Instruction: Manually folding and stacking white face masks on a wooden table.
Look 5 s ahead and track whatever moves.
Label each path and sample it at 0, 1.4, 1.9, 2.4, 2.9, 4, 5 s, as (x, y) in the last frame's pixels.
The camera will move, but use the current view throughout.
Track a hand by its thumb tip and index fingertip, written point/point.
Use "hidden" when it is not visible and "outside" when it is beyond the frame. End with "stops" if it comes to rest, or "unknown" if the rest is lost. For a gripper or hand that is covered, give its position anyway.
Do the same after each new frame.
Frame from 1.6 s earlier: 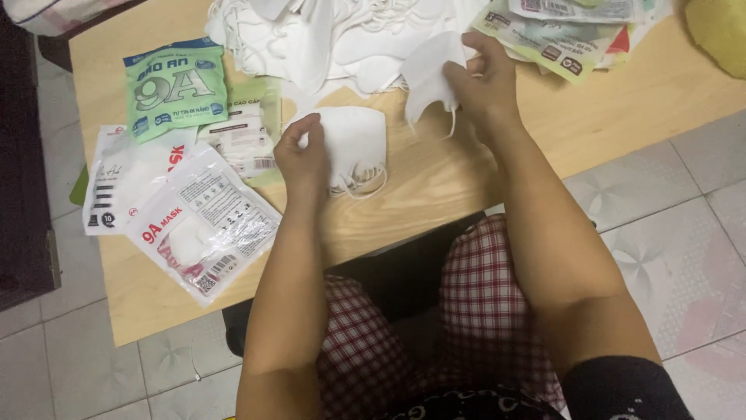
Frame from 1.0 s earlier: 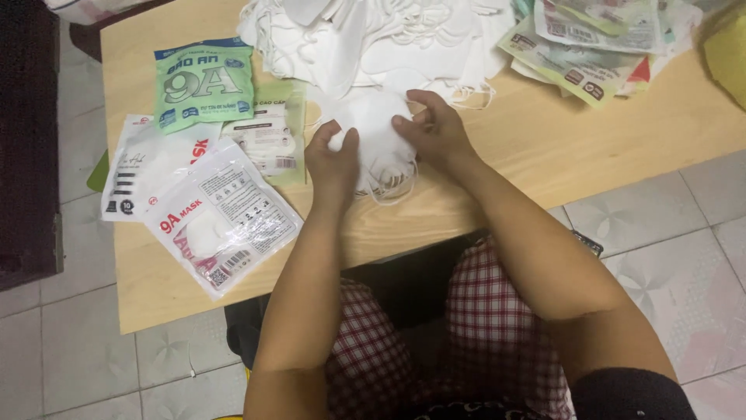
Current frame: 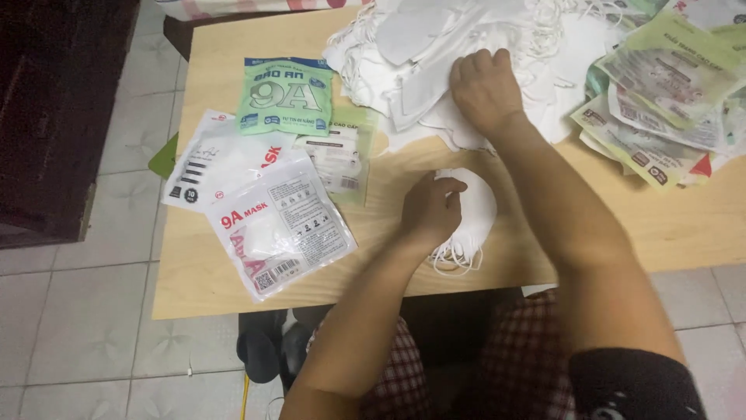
stack of white face masks: (464, 213) (452, 190) (461, 187) (455, 200) (461, 204) (425, 170) (476, 196)
white face mask: hidden (507, 146) (498, 151) (473, 163) (482, 167) hidden hidden
white face mask: hidden hidden hidden hidden hidden (518, 149) (479, 176)
left hand: (451, 195)/(465, 188) (432, 174)/(442, 163) (452, 168)/(447, 159) (438, 167)/(440, 162) (456, 168)/(452, 168) (397, 152)/(398, 154) (470, 173)/(468, 170)
right hand: (474, 79)/(469, 74) (527, 162)/(541, 130) (514, 146)/(525, 144) (512, 139)/(522, 145) (514, 144)/(512, 139) (527, 170)/(524, 162) (501, 162)/(496, 144)

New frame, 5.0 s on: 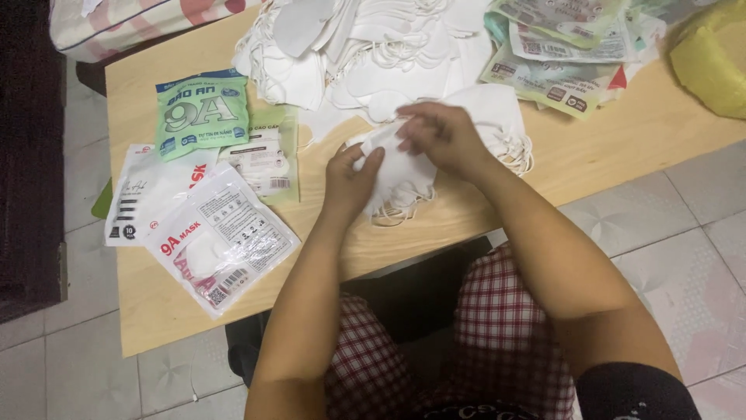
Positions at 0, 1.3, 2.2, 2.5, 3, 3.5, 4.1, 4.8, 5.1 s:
stack of white face masks: (394, 169) (375, 155) (371, 144) (375, 143) (376, 145) (374, 143) (374, 148) (383, 135) (384, 134)
white face mask: (487, 111) (424, 109) hidden hidden hidden hidden hidden hidden hidden
white face mask: hidden hidden (466, 123) (469, 119) (451, 122) (452, 106) (402, 115) (392, 120) hidden
left hand: (380, 149)/(380, 146) (349, 134)/(350, 125) (341, 138)/(337, 129) (345, 138)/(350, 137) (348, 139)/(345, 154) (345, 140)/(332, 161) (357, 133)/(356, 125) (344, 127)/(348, 120) (356, 124)/(350, 117)
right hand: (405, 131)/(396, 114) (458, 94)/(459, 90) (485, 124)/(502, 98) (492, 122)/(516, 83) (467, 106)/(475, 93) (475, 89)/(477, 83) (439, 101)/(437, 99) (423, 108)/(417, 106) (417, 113)/(414, 109)

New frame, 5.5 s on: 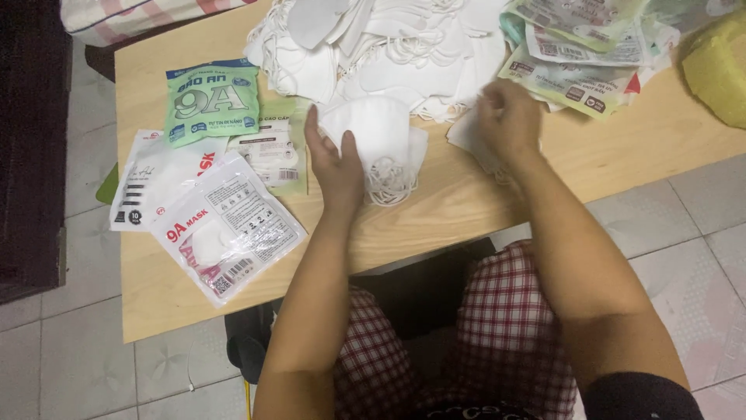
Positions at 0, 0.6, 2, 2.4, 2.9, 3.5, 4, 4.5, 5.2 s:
stack of white face masks: (375, 138) (389, 142) (353, 148) (355, 148) (360, 151) (364, 151) (347, 145) (359, 152) (369, 155)
white face mask: (472, 131) (487, 121) hidden hidden hidden hidden hidden hidden hidden
white face mask: hidden hidden (542, 136) (542, 136) (514, 138) (448, 132) hidden hidden hidden
white face mask: hidden hidden hidden hidden hidden (499, 143) (499, 143) (471, 136) (445, 119)
left hand: (345, 133)/(311, 107) (359, 136)/(362, 119) (318, 144)/(321, 129) (323, 145)/(325, 131) (328, 147)/(331, 133) (340, 127)/(342, 124) (317, 142)/(303, 154) (332, 145)/(334, 132) (341, 139)/(337, 129)
right hand: (483, 100)/(487, 90) (531, 108)/(527, 93) (451, 143)/(454, 118) (455, 140)/(496, 106) (479, 141)/(502, 103) (397, 126)/(393, 124) (405, 121)/(418, 109) (453, 142)/(486, 117) (458, 107)/(451, 108)

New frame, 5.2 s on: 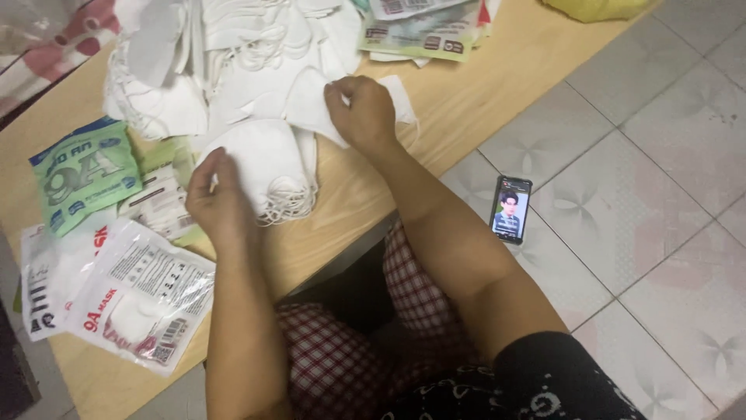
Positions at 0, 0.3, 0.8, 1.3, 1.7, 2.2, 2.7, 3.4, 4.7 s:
stack of white face masks: (263, 163) (258, 163) (266, 153) (275, 164) (225, 186) (105, 213) (210, 191) (317, 160) (208, 174)
small stack of white face masks: hidden hidden hidden hidden hidden hidden hidden (209, 147) (247, 160)
white face mask: (312, 105) (261, 137) hidden hidden hidden hidden hidden hidden hidden
white face mask: (396, 103) (396, 103) (385, 104) (361, 105) (276, 132) (250, 146) hidden hidden hidden
left hand: (226, 158)/(219, 150) (252, 147)/(237, 138) (210, 155)/(208, 143) (230, 158)/(230, 154) (243, 156)/(247, 151) (248, 147)/(251, 146) (227, 161)/(219, 157) (190, 163)/(174, 147) (225, 163)/(220, 157)
right hand: (331, 87)/(329, 89) (275, 123)/(277, 119) (350, 104)/(357, 95) (372, 101)/(375, 92) (291, 122)/(290, 103) (265, 142)/(292, 114) (295, 114)/(323, 80) (289, 174)/(309, 109) (368, 98)/(363, 79)

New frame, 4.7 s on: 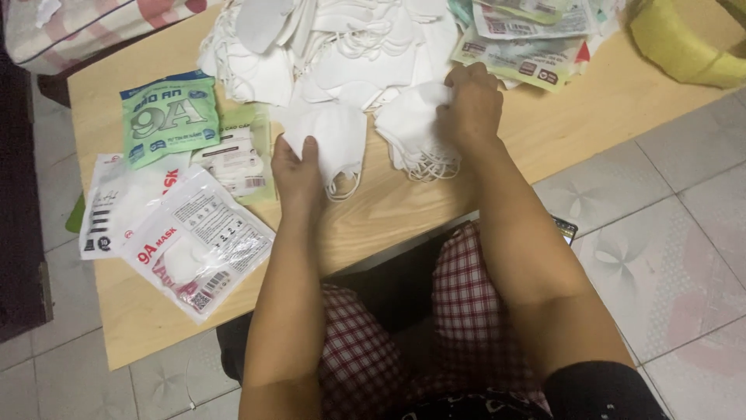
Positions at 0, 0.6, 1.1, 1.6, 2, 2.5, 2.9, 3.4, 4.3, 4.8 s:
small stack of white face masks: (329, 140) (330, 150) (350, 139) (343, 140) (341, 136) (329, 139) (338, 144) (331, 140) (345, 147) (333, 147)
white face mask: (417, 114) (387, 107) (363, 122) (365, 115) hidden hidden hidden hidden hidden hidden
white face mask: hidden hidden hidden hidden hidden (414, 116) (416, 117) (397, 108) (345, 139) hidden
left hand: (309, 138)/(305, 131) (314, 140)/(312, 129) (325, 134)/(323, 124) (316, 131)/(315, 122) (318, 129)/(314, 123) (301, 135)/(299, 127) (312, 141)/(263, 114) (308, 135)/(308, 127) (321, 145)/(322, 134) (313, 145)/(313, 132)
right hand: (450, 108)/(451, 89) (417, 88)/(425, 83) (387, 103)/(389, 100) (396, 94)/(397, 94) (368, 119)/(370, 119) (433, 119)/(453, 89) (446, 101)/(444, 95) (439, 88)/(437, 84) (429, 113)/(441, 90) (438, 98)/(441, 91)

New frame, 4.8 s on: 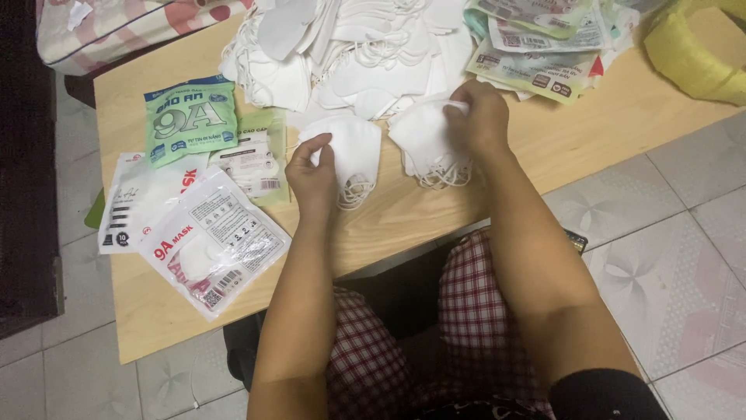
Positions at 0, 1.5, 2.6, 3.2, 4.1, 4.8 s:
small stack of white face masks: (347, 152) (353, 154) (361, 155) stops
white face mask: hidden (426, 127) (363, 150) hidden hidden hidden
white face mask: hidden hidden hidden (427, 126) (407, 120) (360, 153)
left hand: (328, 149)/(329, 136) (329, 148)/(330, 135) (333, 147)/(317, 124) (338, 150)/(338, 138) stops
right hand: (451, 107)/(454, 100) (461, 116)/(461, 105) (409, 118)/(415, 104) (450, 129)/(467, 108) (421, 117)/(432, 105) (430, 116)/(441, 95)

